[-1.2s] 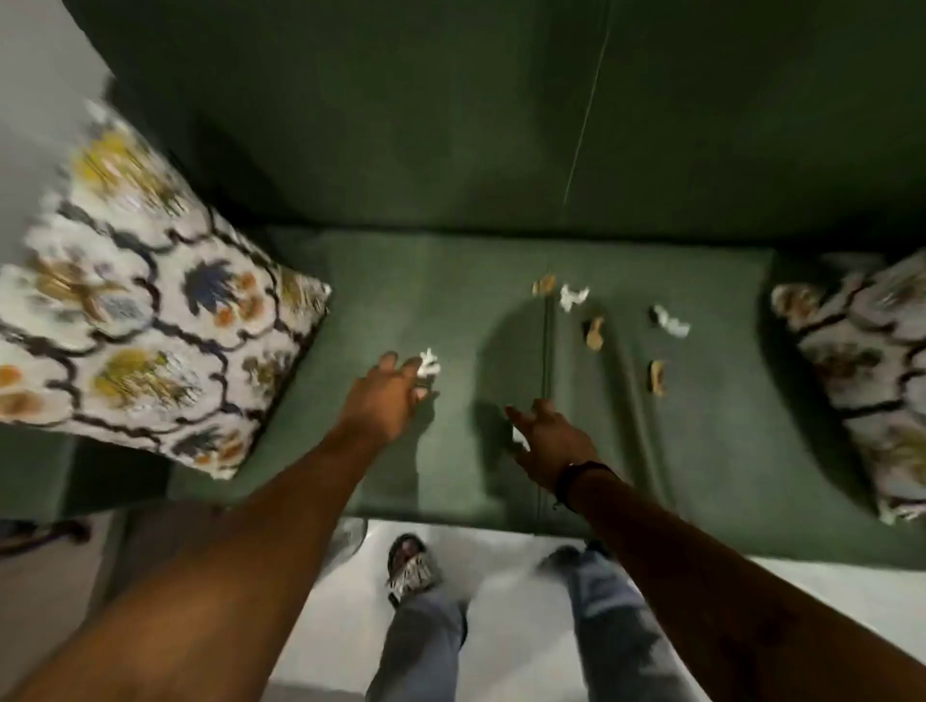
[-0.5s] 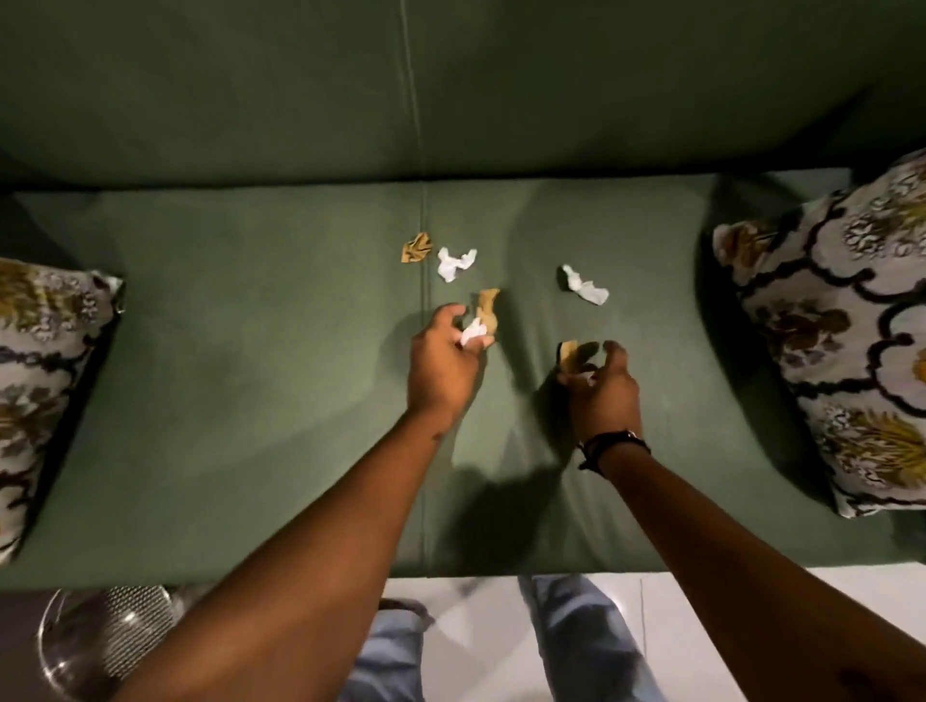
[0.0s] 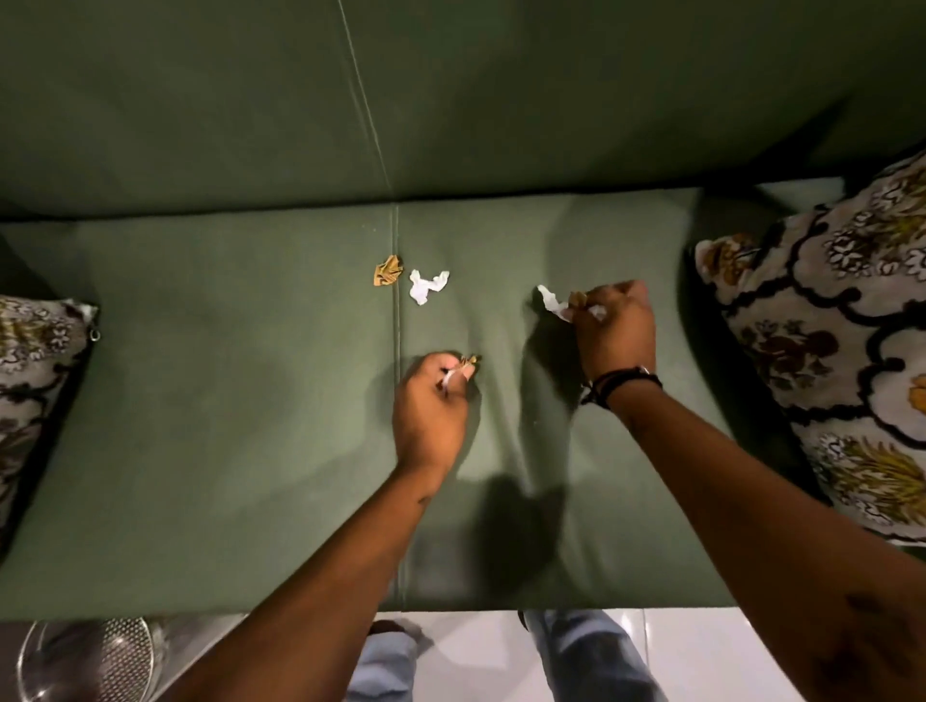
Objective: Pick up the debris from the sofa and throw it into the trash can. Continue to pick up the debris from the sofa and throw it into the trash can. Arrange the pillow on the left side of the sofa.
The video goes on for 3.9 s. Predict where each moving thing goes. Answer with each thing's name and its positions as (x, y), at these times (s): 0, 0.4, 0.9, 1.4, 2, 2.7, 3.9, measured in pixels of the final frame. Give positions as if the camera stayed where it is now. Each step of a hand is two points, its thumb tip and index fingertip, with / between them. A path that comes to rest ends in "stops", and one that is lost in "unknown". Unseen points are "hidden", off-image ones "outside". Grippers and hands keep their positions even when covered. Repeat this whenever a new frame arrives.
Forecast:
small crumpled white paper: (449, 378) (269, 521) hidden hidden hidden hidden hidden
curled brown scrap: (470, 362) (306, 484) hidden hidden hidden hidden hidden
long twisted white paper: (557, 304) (467, 370) hidden hidden hidden hidden hidden
forked crumpled white paper: (427, 285) (427, 285) (427, 285) (427, 285) (414, 284) (11, 696) hidden
floral patterned pillow: (32, 391) (32, 391) (32, 391) (32, 391) (32, 391) (32, 391) (159, 129)
left hand: (462, 375)/(464, 371) (289, 497)/(287, 493) (41, 700)/(48, 695) (92, 547)/(109, 520) (385, 260)/(386, 266) outside outside
right hand: (573, 309)/(578, 306) (455, 394)/(442, 402) outside/(56, 669) (198, 474)/(199, 456) (428, 274)/(424, 279) (19, 691)/(31, 671) (10, 222)/(102, 150)

